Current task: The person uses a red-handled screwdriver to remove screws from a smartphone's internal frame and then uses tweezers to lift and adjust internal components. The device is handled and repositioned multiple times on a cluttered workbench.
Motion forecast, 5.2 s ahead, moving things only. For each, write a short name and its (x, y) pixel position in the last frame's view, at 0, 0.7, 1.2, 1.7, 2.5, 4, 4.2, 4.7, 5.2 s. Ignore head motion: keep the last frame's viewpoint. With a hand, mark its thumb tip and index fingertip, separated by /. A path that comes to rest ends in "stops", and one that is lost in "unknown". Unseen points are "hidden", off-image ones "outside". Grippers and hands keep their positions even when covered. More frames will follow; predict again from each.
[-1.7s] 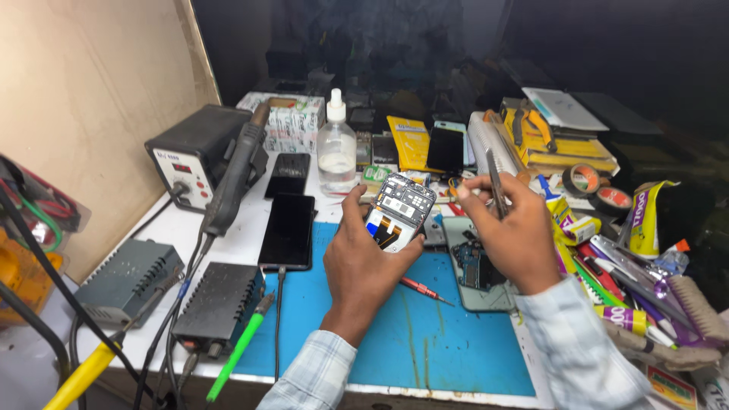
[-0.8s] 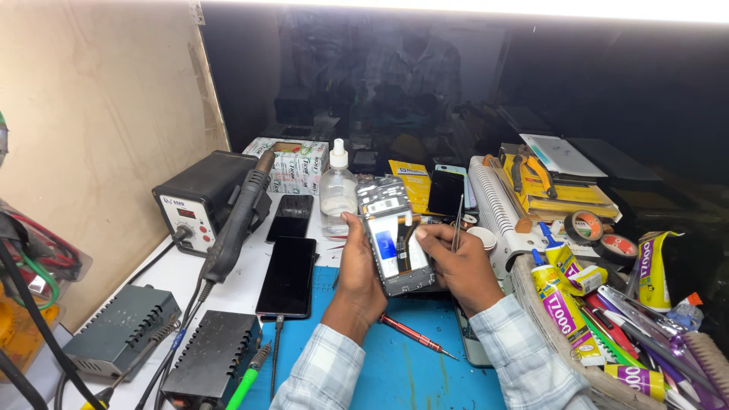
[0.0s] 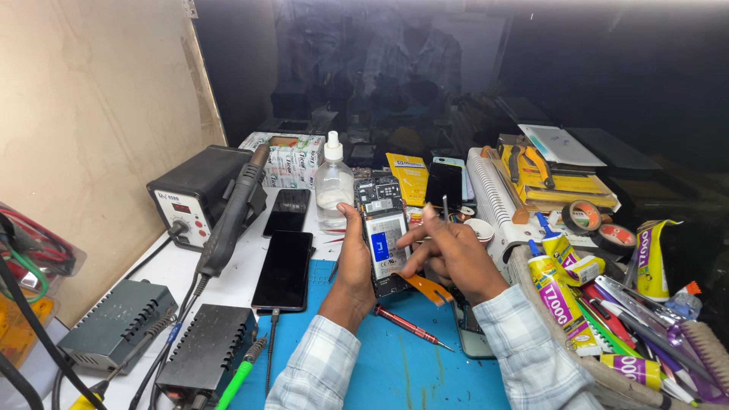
opened smartphone with exposed battery and orange flex cable: (385, 236) (387, 243) (385, 252) (386, 250) (386, 252) (384, 255) (388, 255) (392, 259) (399, 243)
metal tweezers: (447, 216) (411, 248) (403, 255) (403, 255) (413, 255) (418, 246) (413, 248) (417, 251) (406, 251)
left hand: (340, 206)/(404, 207) (345, 212)/(399, 228) (345, 219)/(388, 222) (349, 223)/(392, 223) (346, 226)/(399, 225) (357, 221)/(409, 238) (363, 223)/(411, 234) (367, 225)/(405, 227) (388, 231)/(413, 231)
right hand: (429, 212)/(403, 246) (383, 264)/(389, 240) (379, 264)/(386, 248) (380, 264)/(385, 258) (389, 258)/(394, 247) (403, 257)/(403, 243) (394, 258)/(397, 245) (400, 253)/(402, 244) (414, 261)/(410, 253)

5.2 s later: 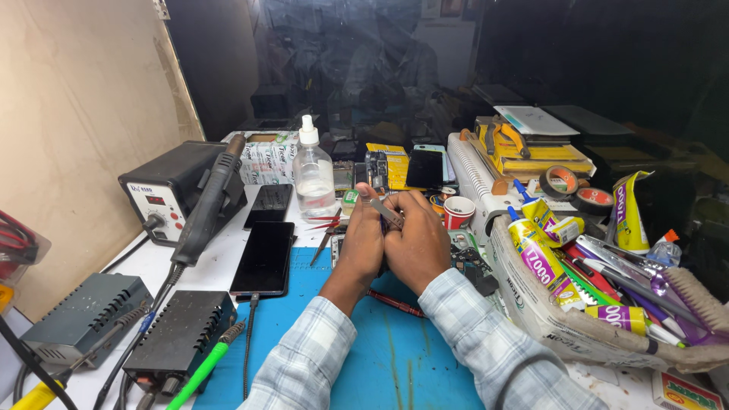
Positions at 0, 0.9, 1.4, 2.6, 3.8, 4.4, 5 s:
opened smartphone with exposed battery and orange flex cable: (378, 205) (361, 210) (371, 209) (368, 213) (364, 214) (299, 213) (337, 213)
metal tweezers: (386, 212) (390, 206) (390, 207) (397, 200) (398, 204) (379, 233) (393, 222)
left hand: (365, 192)/(393, 196) (324, 182)/(380, 189) (348, 186)/(384, 192) (335, 176)/(392, 184) (326, 179)/(391, 193) (229, 210)/(296, 179) (279, 180)/(351, 172)
right hand: (394, 221)/(390, 214) (367, 213)/(367, 209) (380, 217)/(383, 216) (376, 212)/(374, 212) (371, 220)/(368, 218) (381, 243)/(384, 234) (391, 227)/(390, 211)

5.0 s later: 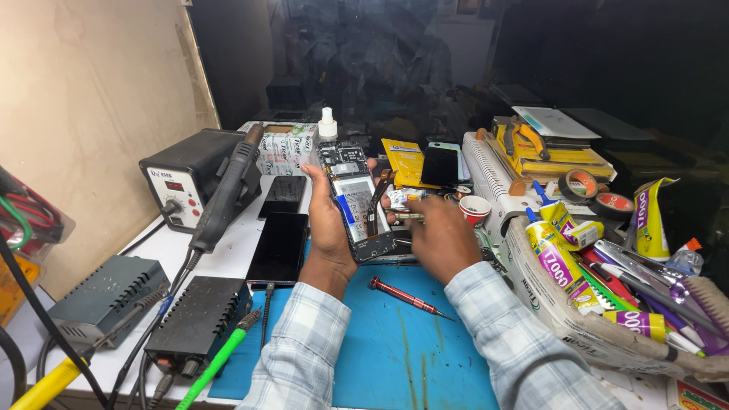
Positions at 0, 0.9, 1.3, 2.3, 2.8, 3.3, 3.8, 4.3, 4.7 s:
opened smartphone with exposed battery and orange flex cable: (357, 203) (379, 211) (379, 209) (367, 210) (369, 210) (364, 212) (344, 208) (373, 217) (382, 214)
left hand: (300, 166)/(373, 162) (351, 165)/(396, 173) (355, 162)/(402, 175) (342, 159)/(386, 172) (349, 160)/(385, 173) (333, 159)/(376, 174) (303, 165)/(354, 167) (356, 159)/(387, 177) (369, 162)/(401, 176)
right hand: (409, 221)/(408, 204) (375, 221)/(387, 209) (378, 221)/(385, 221) (364, 244)/(384, 235) (378, 224)/(385, 220) (379, 231)/(381, 233) (372, 251)/(374, 250) (371, 246)/(386, 249) (379, 225)/(388, 247)

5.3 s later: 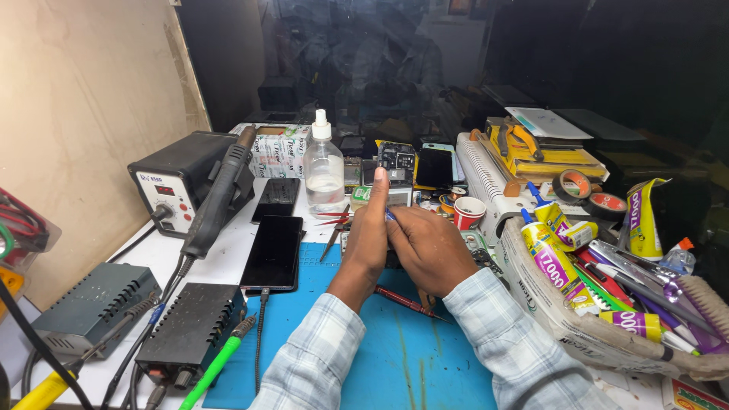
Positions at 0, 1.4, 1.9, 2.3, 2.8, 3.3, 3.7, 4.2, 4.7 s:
opened smartphone with exposed battery and orange flex cable: (396, 204) (395, 205) (393, 204) (402, 206) (407, 203) stops
left hand: (376, 175)/(415, 201) (372, 173)/(412, 189) (367, 173)/(410, 201) (374, 174)/(418, 200) (388, 175)/(404, 233) (383, 174)/(430, 187) (380, 173)/(426, 184) (377, 173)/(427, 189) (381, 172)/(420, 179)
right hand: (387, 221)/(391, 229) (385, 224)/(392, 235) (384, 223)/(392, 239) (386, 228)/(398, 247) (391, 226)/(405, 249) (388, 225)/(406, 262) stops

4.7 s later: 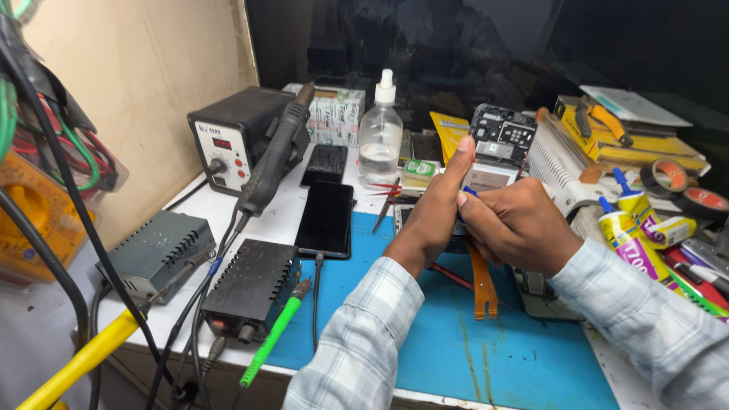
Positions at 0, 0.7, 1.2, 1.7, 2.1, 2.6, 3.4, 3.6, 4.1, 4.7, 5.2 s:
opened smartphone with exposed battery and orange flex cable: (489, 179) (478, 166) (468, 162) (467, 161) (465, 161) (466, 164) (462, 163) (464, 163) (470, 167) (474, 163) (496, 162)
left hand: (463, 139)/(497, 153) (453, 134)/(499, 144) (442, 131)/(493, 155) (435, 133)/(489, 167) (437, 126)/(482, 168) (437, 127)/(487, 173) (436, 127)/(502, 178) (439, 129)/(486, 180) (457, 134)/(485, 179) (461, 130)/(490, 165) (488, 146)/(493, 196)
right hand: (462, 199)/(478, 242) (459, 202)/(470, 211) (473, 185)/(482, 181) (460, 196)/(467, 187) (481, 173)/(468, 176) (483, 174)/(470, 185) (500, 155)/(470, 179) (481, 174)/(468, 184) (475, 179)/(464, 198) (457, 194)/(457, 194) (478, 189)/(477, 198)

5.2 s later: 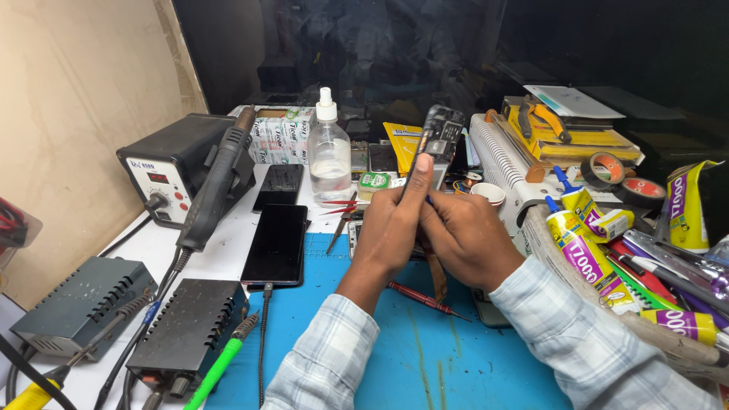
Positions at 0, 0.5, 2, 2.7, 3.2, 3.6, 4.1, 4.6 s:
opened smartphone with exposed battery and orange flex cable: (433, 177) (452, 187) (456, 187) (457, 190) (430, 183) (434, 184) (439, 194) (425, 166)
left hand: (420, 163)/(437, 210) (414, 165)/(444, 229) (421, 168)/(454, 218) (424, 171)/(456, 220) (400, 164)/(440, 178) (400, 171)/(457, 192) (406, 174)/(473, 209) (285, 150)/(372, 156)
right hand: (417, 206)/(420, 214) (421, 213)/(425, 241) (426, 216)/(448, 261) (425, 219)/(447, 262) (419, 212)/(431, 225) (473, 154)/(500, 122) (468, 168)/(444, 178) (469, 170)/(473, 142)

